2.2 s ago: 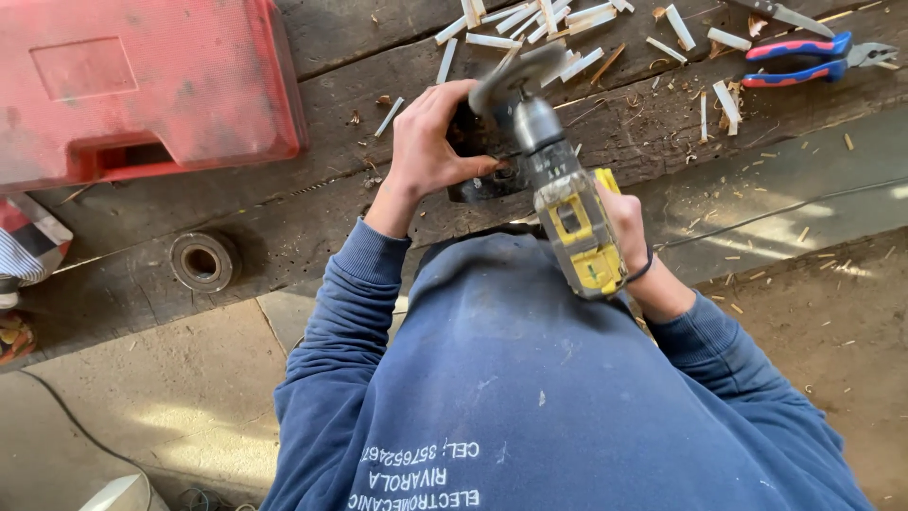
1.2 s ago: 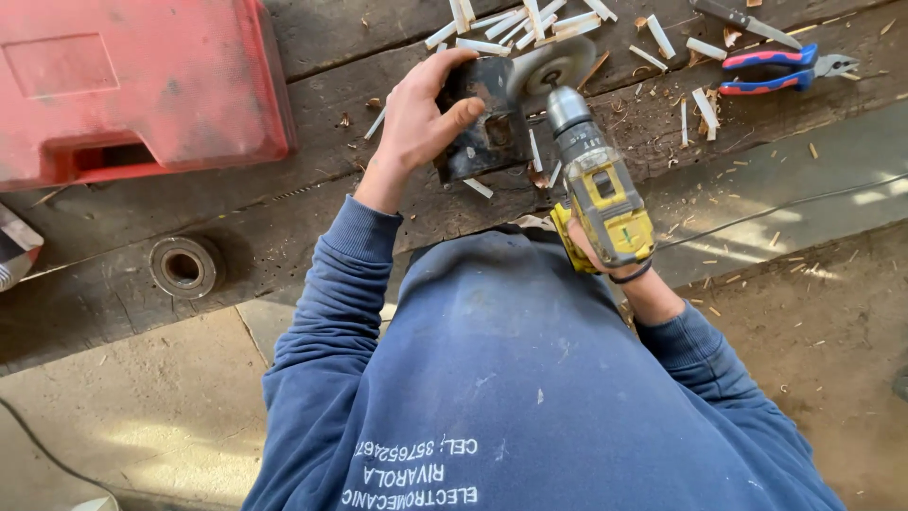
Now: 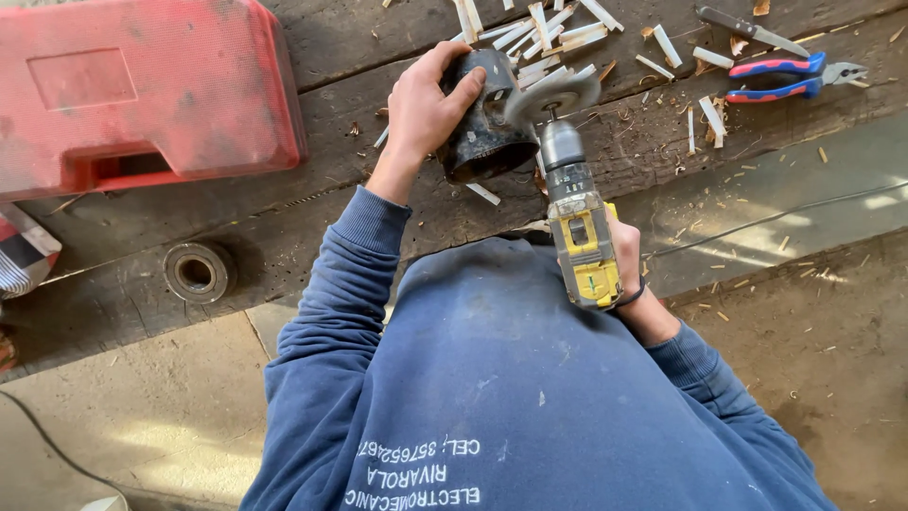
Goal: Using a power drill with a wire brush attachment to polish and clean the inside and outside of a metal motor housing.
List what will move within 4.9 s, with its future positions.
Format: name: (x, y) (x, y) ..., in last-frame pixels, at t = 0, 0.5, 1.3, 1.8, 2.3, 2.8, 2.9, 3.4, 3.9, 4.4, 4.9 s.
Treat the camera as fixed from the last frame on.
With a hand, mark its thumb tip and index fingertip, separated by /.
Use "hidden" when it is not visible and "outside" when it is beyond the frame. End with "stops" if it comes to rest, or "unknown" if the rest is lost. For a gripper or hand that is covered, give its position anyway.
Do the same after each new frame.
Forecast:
yellow cordless drill with wire brush wheel: (575, 199) (565, 195) (584, 202) (607, 214) (623, 211) (611, 220) (611, 213) (579, 182) (608, 150) (593, 180) (592, 156)
dark cylindrical metal motor housing: (484, 116) (487, 117) (511, 114) (520, 112) (553, 108) (547, 103) (548, 108) (528, 113) (534, 112) (533, 115) (524, 117)
left hand: (482, 75)/(465, 49) (481, 66)/(472, 48) (498, 56)/(508, 48) (501, 46)/(513, 46) (542, 46)/(549, 42) (516, 35)/(535, 33) (500, 43)/(520, 38) (470, 86)/(487, 61) (477, 87)/(481, 59) (476, 92)/(477, 64) (467, 93)/(476, 66)
right hand: (561, 237)/(570, 208) (555, 224)/(563, 203) (562, 240)/(580, 219) (584, 249)/(604, 228) (598, 242)/(613, 219) (601, 238)/(613, 220) (601, 236)/(611, 215) (576, 213)/(581, 192) (587, 201)/(589, 196) (582, 216)/(586, 191) (579, 204)/(586, 176)

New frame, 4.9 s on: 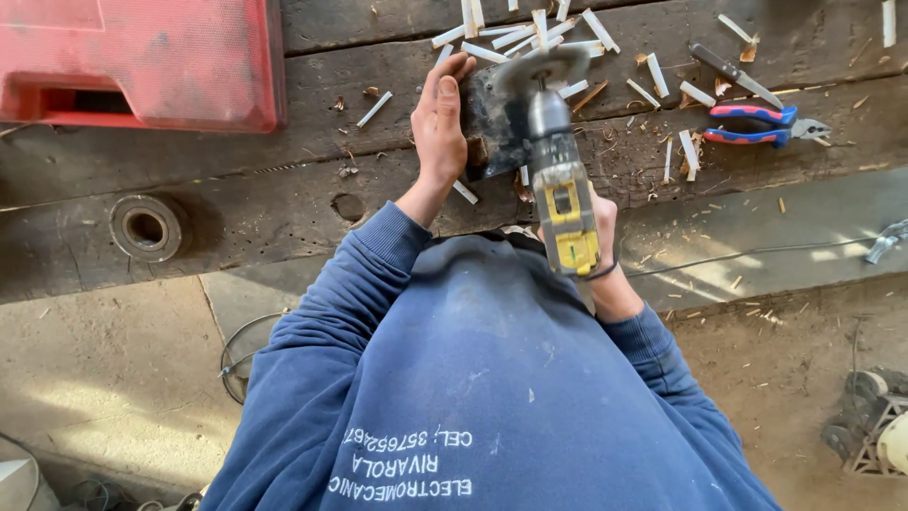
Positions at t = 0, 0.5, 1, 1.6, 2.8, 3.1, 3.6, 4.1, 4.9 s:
yellow cordless drill with wire brush wheel: (559, 170) (570, 165) (536, 182) (547, 157) (537, 186) (568, 190) (548, 195) (540, 194) (548, 240)
dark cylindrical metal motor housing: (499, 118) (507, 119) (504, 117) (514, 112) (525, 118) stops
left hand: (447, 80)/(460, 56) (451, 81)/(463, 58) (455, 83)/(465, 57) (447, 84)/(456, 50) (573, 271)/(585, 235) (607, 280)/(606, 250) (592, 281)/(589, 247) (580, 273)/(572, 245) (577, 328)/(553, 297)
right hand: (539, 215)/(549, 189) (549, 208)/(558, 190) (525, 219)/(538, 191) (536, 203)/(541, 175) (559, 222)/(551, 200) (582, 220)/(587, 203) (572, 238)/(572, 227) (561, 240)/(548, 224) (604, 266)/(582, 256)

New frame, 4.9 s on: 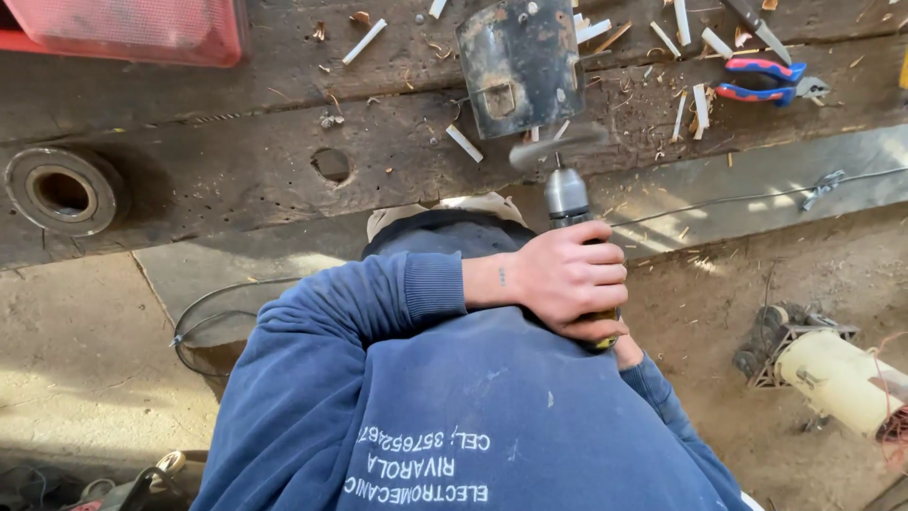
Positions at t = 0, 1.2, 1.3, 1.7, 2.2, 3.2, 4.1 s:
yellow cordless drill with wire brush wheel: (575, 230) (585, 204) (587, 210) (568, 219) (553, 234) (575, 230) (579, 217)
left hand: (622, 331)/(597, 297) (637, 292)/(619, 265) (642, 297)/(620, 271) (621, 301)/(615, 279) (596, 296)/(605, 281) (585, 238)/(567, 205) (628, 191)/(610, 178)
right hand: (620, 256)/(596, 243) (634, 288)/(618, 270) (627, 264)/(626, 256) (602, 256)/(590, 240) (554, 249)/(557, 239) (586, 235)/(592, 224) (544, 236)/(539, 231)

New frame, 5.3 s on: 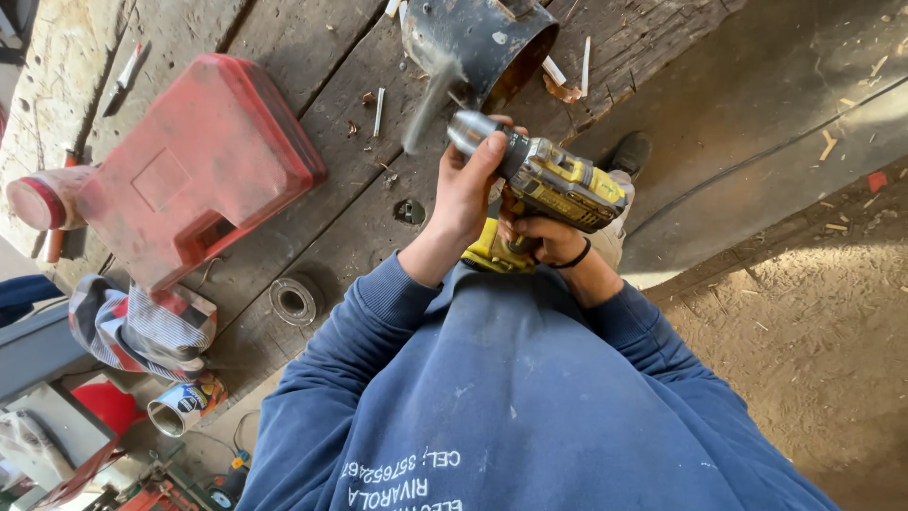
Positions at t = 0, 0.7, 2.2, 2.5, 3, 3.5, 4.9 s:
yellow cordless drill with wire brush wheel: (528, 163) (529, 163) (423, 162) (425, 173) (424, 187) (434, 184) (417, 166)
left hand: (494, 141)/(502, 122) (506, 143)/(512, 126) (375, 123)/(441, 126) (385, 140)/(448, 150) (372, 158)/(428, 168) (385, 154)/(439, 163) (363, 131)/(427, 161)
right hand: (521, 226)/(508, 203) (529, 230)/(512, 203) (427, 224)/(417, 181) (430, 232)/(430, 194) (452, 231)/(464, 207) (469, 244)/(477, 227) (458, 220)/(476, 197)

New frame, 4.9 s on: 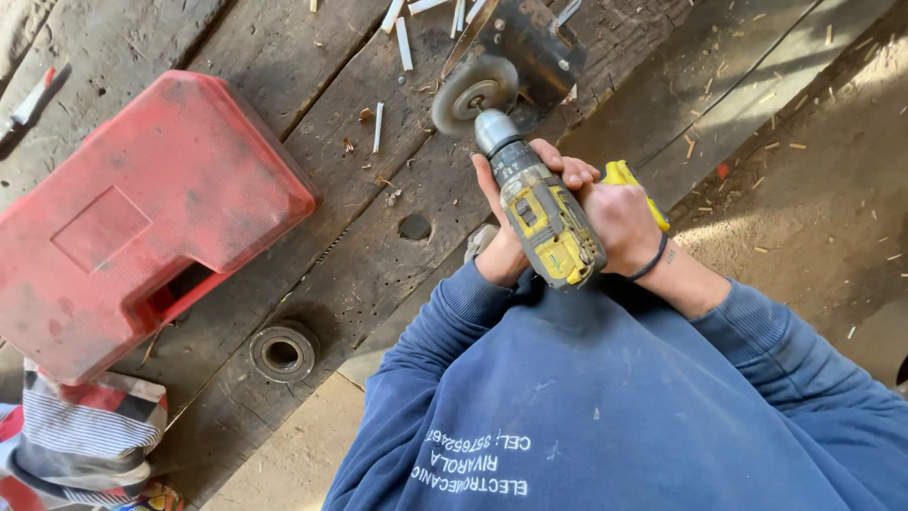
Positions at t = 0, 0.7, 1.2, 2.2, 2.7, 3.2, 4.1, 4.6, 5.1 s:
yellow cordless drill with wire brush wheel: (524, 185) (551, 186) (558, 178) (472, 181) (458, 170) (425, 145) (423, 124) (433, 116) (429, 118)
left hand: (469, 156)/(552, 174) (509, 146)/(580, 179) (518, 132)/(594, 168) (448, 121)/(498, 167) (416, 144)/(487, 133) (402, 125)/(446, 112) (402, 100)/(451, 98) (412, 90)/(467, 94) (401, 91)/(461, 95)
right hand: (561, 231)/(577, 207) (571, 227)/(570, 199) (573, 211)/(574, 182) (490, 244)/(516, 173) (497, 230)/(503, 181) (467, 198)/(460, 144) (466, 171)/(449, 113) (464, 169)/(453, 103) (479, 155)/(455, 105)

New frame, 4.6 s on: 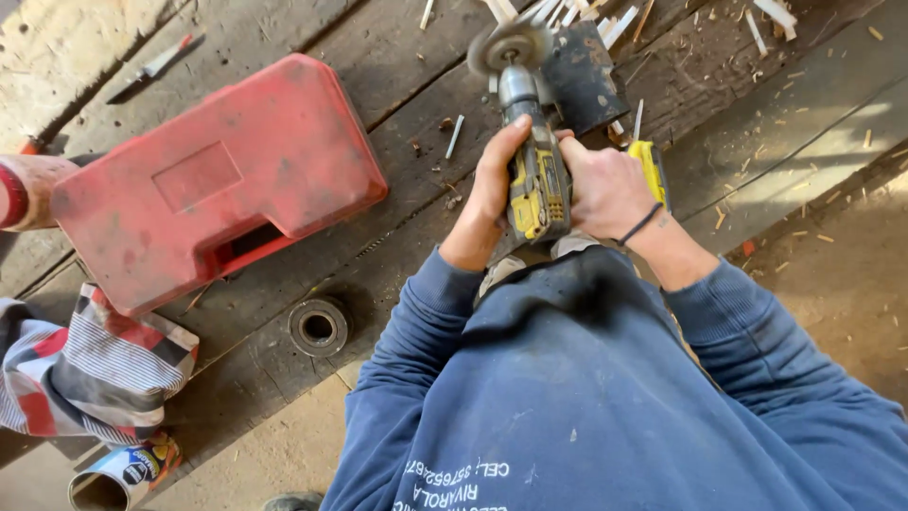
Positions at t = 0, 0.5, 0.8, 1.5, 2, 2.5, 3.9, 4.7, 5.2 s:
yellow cordless drill with wire brush wheel: (531, 145) (525, 147) (531, 146) (550, 143) (593, 126) (577, 191) (533, 244) (538, 244) (561, 233)
left hand: (521, 119)/(564, 133) (510, 118)/(557, 133) (514, 120)/(548, 134) (535, 118)/(566, 130) (582, 101)/(603, 128) (567, 184)/(586, 183) (518, 235)/(543, 224) (524, 232)/(550, 224) (556, 228)/(573, 212)
right hand: (547, 197)/(552, 138) (561, 188)/(551, 140) (559, 191)/(557, 148) (583, 187)/(582, 146) (607, 185)/(620, 139) (600, 228)/(604, 180) (571, 262)/(565, 234) (575, 269)/(568, 234) (586, 251)/(594, 232)

